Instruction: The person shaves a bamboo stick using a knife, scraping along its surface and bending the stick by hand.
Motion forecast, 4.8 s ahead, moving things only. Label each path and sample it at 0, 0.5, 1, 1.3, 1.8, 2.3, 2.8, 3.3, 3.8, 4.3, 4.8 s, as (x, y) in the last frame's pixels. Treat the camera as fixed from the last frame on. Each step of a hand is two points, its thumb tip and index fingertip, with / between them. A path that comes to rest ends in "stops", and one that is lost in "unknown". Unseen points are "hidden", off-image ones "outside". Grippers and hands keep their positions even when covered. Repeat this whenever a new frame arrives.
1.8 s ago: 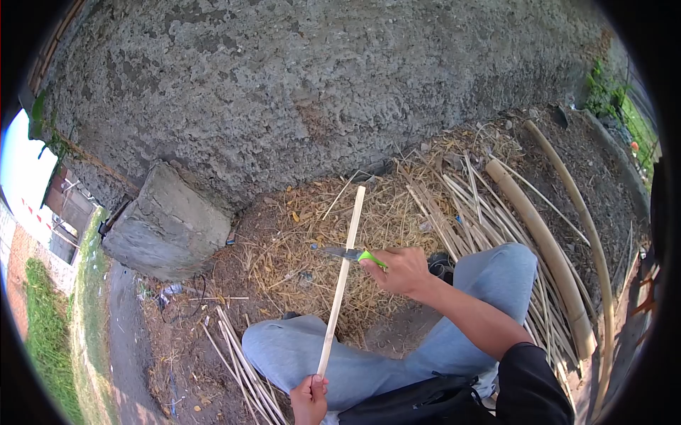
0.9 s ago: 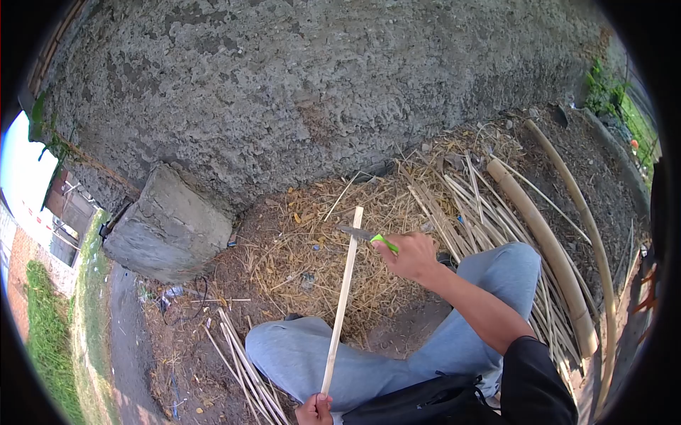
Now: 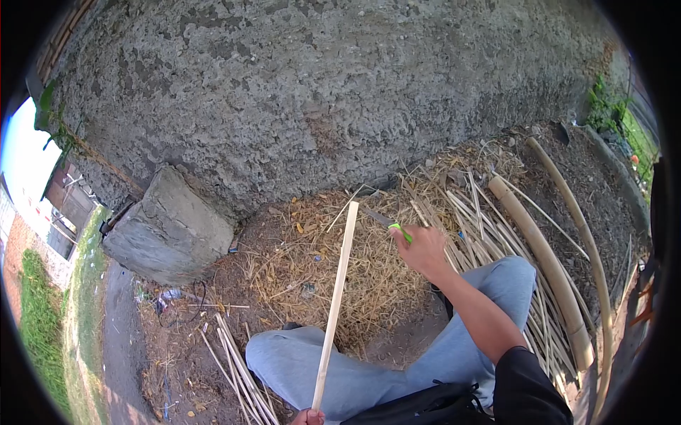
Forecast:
flat bamboo strip: (325, 356) (334, 357) (339, 361) (337, 364) (336, 368) (333, 363) (338, 361) (339, 357) (335, 357) (340, 362) (340, 370)
green-handled knife: (393, 225) (355, 309) (367, 268) (364, 262) (381, 237) (358, 296) (370, 266) (362, 290) (362, 285) (382, 239) (390, 238)
left hand: (313, 410)/(320, 413) (325, 399)/(329, 405) (329, 405)/(332, 409) (327, 410)/(331, 414) (322, 416)/(328, 420) (321, 408)/(326, 413) (326, 403)/(330, 411) (328, 396)/(337, 405) (325, 400)/(335, 412) stops
right hand: (395, 233)/(405, 240) (360, 317)/(367, 308) (367, 283)/(378, 282) (368, 273)/(378, 271) (380, 246)/(391, 249) (366, 298)/(375, 296) (373, 279)/(384, 275) (362, 310)/(371, 303) (368, 284)/(377, 279) (380, 255)/(388, 254) (387, 251)/(396, 253)

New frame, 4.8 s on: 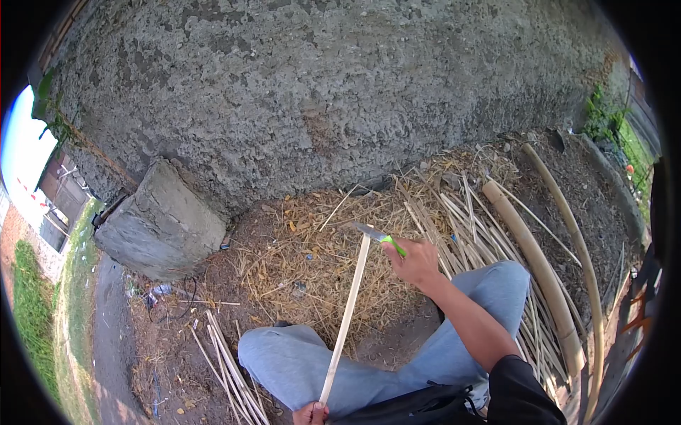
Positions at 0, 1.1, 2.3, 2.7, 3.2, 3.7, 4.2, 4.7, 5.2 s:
flat bamboo strip: (332, 370) (333, 363) (339, 355) (340, 353) (339, 357) (340, 357) (339, 359) (333, 354) (304, 311)
green-handled knife: (384, 238) (380, 240) (369, 263) (366, 265) (370, 260) (374, 261) (381, 245) (405, 229) (455, 190)
left hand: (318, 401)/(327, 412) (318, 402)/(327, 411) (323, 399)/(330, 406) (326, 395)/(332, 401) (323, 398)/(332, 406) (325, 398)/(331, 403) (325, 399)/(330, 405) (320, 399)/(327, 403) (282, 346)/(277, 341)
right hand: (381, 251)/(390, 253) (384, 246)/(391, 246) (373, 274)/(382, 269) (369, 275)/(377, 272) (372, 272)/(381, 270) (379, 261)/(390, 262) (385, 252)/(394, 252) (406, 233)/(408, 250) (439, 200)/(432, 211)

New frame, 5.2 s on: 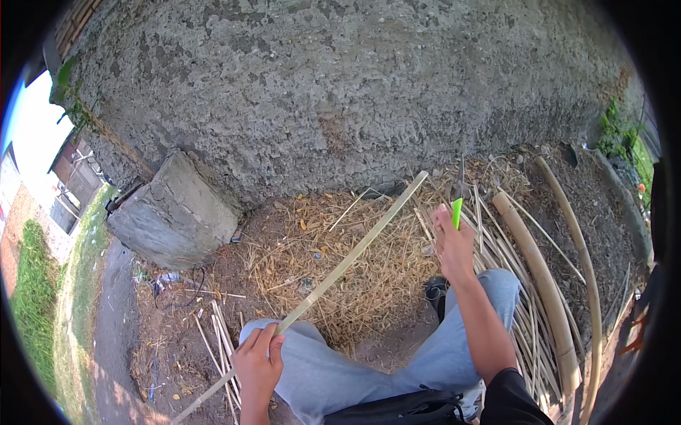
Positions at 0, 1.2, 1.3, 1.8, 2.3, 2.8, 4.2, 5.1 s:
flat bamboo strip: (305, 305) (351, 257) (352, 257) (357, 254) (363, 247) (402, 226) (377, 235) (339, 282)
green-handled knife: (459, 199) (450, 219) (451, 219) (476, 215) (509, 207) (451, 213) (375, 249) (339, 315)
left hand: (281, 337)/(277, 331) (341, 265)/(343, 255) (342, 267)/(343, 255) (354, 270)/(340, 244) (298, 267)/(297, 257) (323, 266)/(316, 256) (326, 268)/(311, 257) (321, 323)/(334, 332)
right hand: (442, 208)/(435, 218) (431, 221)/(423, 229) (432, 221)/(423, 229) (455, 214)/(446, 217) (493, 202)/(483, 202) (430, 221)/(427, 216) (395, 236)/(382, 226) (341, 323)/(353, 315)

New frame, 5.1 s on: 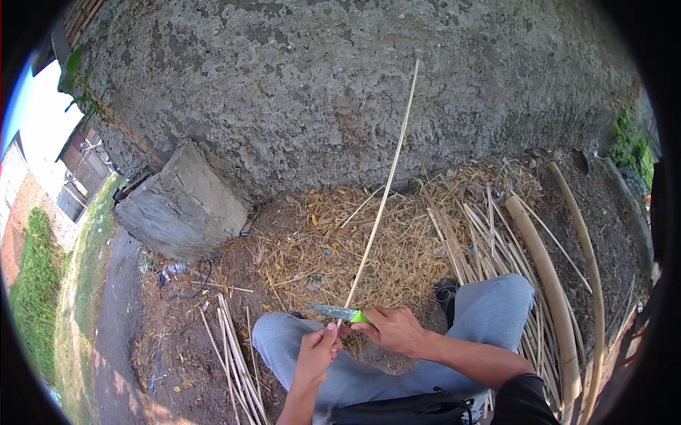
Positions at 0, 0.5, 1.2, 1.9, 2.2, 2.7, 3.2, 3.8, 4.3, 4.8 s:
flat bamboo strip: (355, 282) (347, 287) (347, 283) (345, 304) (340, 294) (343, 297) (346, 303) (365, 309) (360, 320) (354, 332)
green-handled knife: (354, 316) (352, 318) (354, 310) (359, 298) (351, 326) (364, 292) (371, 281) (413, 227) (423, 228) (434, 228)
left hand: (334, 323)/(348, 333) (331, 330)/(343, 339) (329, 330)/(341, 338) (329, 350)/(341, 359) (327, 347)/(341, 357) (329, 350)/(343, 360) (329, 362)/(337, 372) (306, 401)/(308, 415) unknown
right hand: (356, 325)/(368, 316) (352, 328)/(369, 323) (353, 318)/(370, 312) (358, 307)/(376, 305) (353, 332)/(370, 324) (361, 307)/(378, 305) (368, 287)/(384, 288) (409, 235)/(418, 246) unknown

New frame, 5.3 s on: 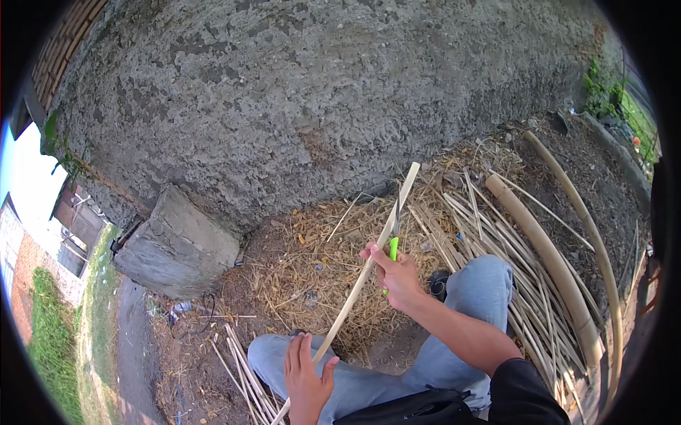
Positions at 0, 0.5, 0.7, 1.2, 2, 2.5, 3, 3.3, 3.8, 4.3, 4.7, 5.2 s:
flat bamboo strip: (332, 335) (302, 326) (303, 332) (311, 338) (329, 353) (324, 346) (326, 346) (326, 348) (322, 343) (326, 345) (323, 344) (329, 347)
green-handled knife: (395, 237) (411, 215) (355, 271) (336, 305) (332, 313) (341, 302) (336, 305) (338, 295) (334, 319) (342, 272) (339, 285) (350, 251)
left hand: (324, 348)/(305, 337) (307, 351)/(299, 344) (301, 358)/(299, 353) (307, 368)/(319, 377) (319, 377)/(327, 382) (312, 368)/(331, 378) (314, 369)/(331, 381) (314, 372)/(330, 385) (312, 369)/(329, 383) (314, 371)/(330, 384) (315, 373)/(327, 381) (326, 384)/(326, 380)
right hand: (374, 245)/(367, 249) (402, 231)/(415, 211) (361, 280)/(361, 260) (337, 311)/(342, 300) (335, 318)/(342, 308) (340, 315)/(347, 306) (337, 310)/(347, 304) (338, 305)/(349, 301) (337, 316)/(346, 310) (340, 292)/(352, 287) (342, 286)/(352, 282) (348, 263)/(359, 260)

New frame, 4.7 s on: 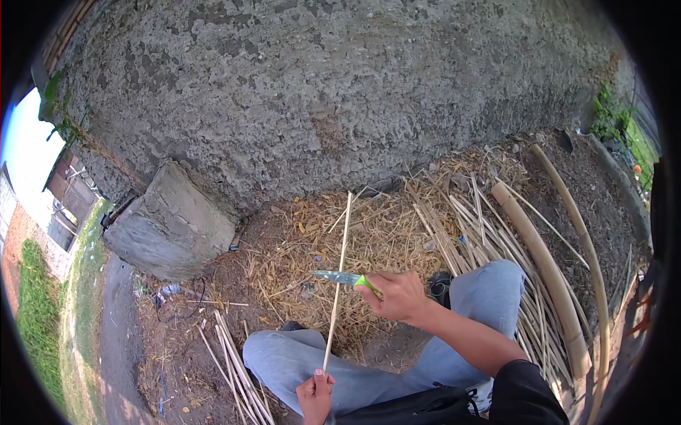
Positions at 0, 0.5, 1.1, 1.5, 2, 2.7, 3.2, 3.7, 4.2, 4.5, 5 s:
green-handled knife: (358, 279) (371, 244) (382, 231) (391, 218) (387, 248) (352, 305) (350, 309) (369, 267) (417, 207) (397, 248) (379, 270)
left hand: (321, 372)/(331, 380) (328, 383)/(329, 378) (323, 382)/(329, 385) (323, 386)/(324, 385) (318, 371)/(330, 384) (322, 367)/(335, 381) (320, 368)/(333, 384) (324, 373)/(332, 385) stops
right hand: (362, 281)/(371, 277) (369, 256)/(378, 254) (375, 249)/(383, 246) (388, 228)/(397, 234) (389, 254)/(395, 261) (355, 312)/(360, 305) (356, 304)/(365, 299) (372, 268)/(380, 264) (412, 214)/(421, 222) (397, 254)/(404, 257) (381, 276)/(389, 271)

